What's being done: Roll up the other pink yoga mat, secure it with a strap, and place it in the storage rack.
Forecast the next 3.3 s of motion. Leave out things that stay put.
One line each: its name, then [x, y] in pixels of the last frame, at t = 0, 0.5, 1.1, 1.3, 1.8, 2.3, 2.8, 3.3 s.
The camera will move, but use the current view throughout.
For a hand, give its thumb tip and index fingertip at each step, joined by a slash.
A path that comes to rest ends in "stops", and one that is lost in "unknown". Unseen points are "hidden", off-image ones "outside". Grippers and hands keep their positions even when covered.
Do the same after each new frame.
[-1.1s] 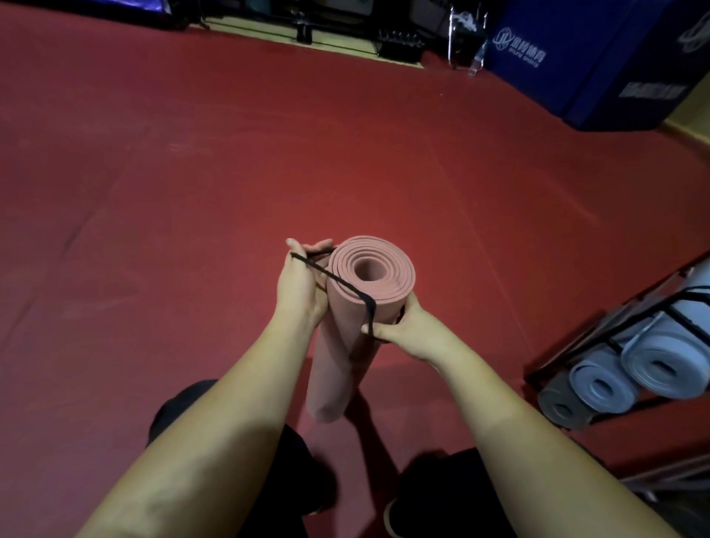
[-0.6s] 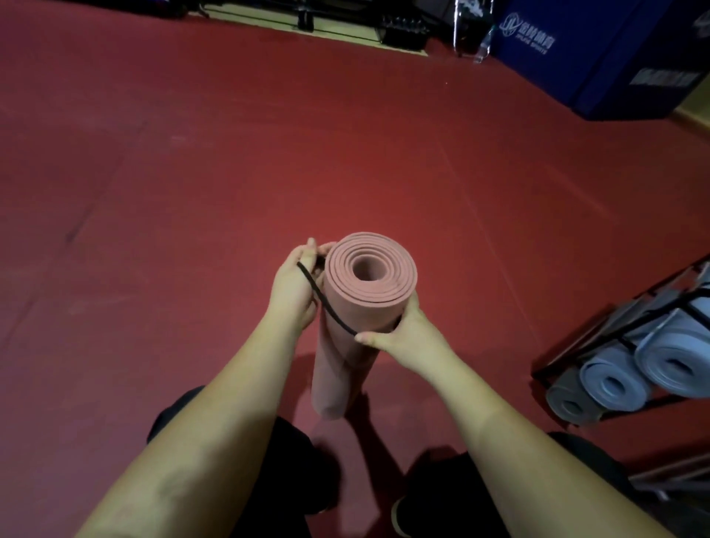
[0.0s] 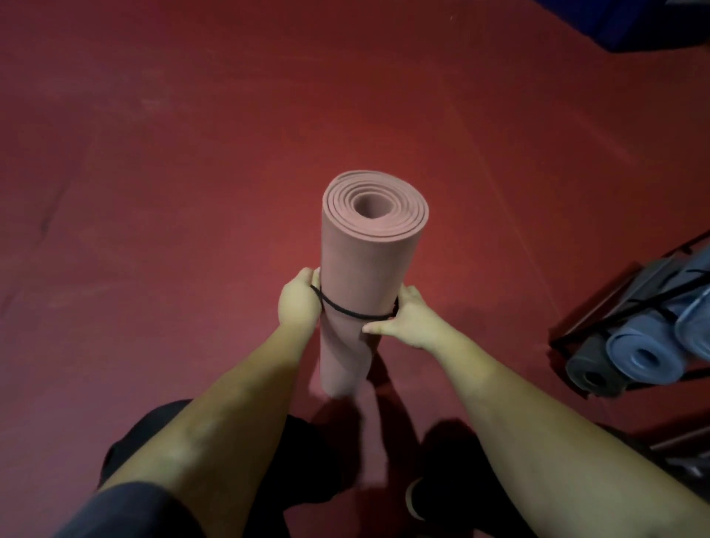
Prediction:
rolled pink yoga mat: [359, 297] [372, 284] [352, 285] [358, 275] [421, 191] [545, 205] outside outside
black elastic strap: [355, 314] [358, 311] [351, 333] [354, 342] [425, 174] [592, 107] outside outside
left hand: [315, 274]/[312, 292] [333, 273]/[334, 290] [321, 270]/[327, 283] [313, 284]/[335, 295] [374, 196]/[369, 216] [569, 190]/[479, 186] outside outside
right hand: [364, 330]/[384, 282] [415, 260]/[397, 265] [386, 283]/[370, 295] [391, 316]/[380, 314] [454, 226]/[438, 235] [587, 206]/[532, 230] outside outside

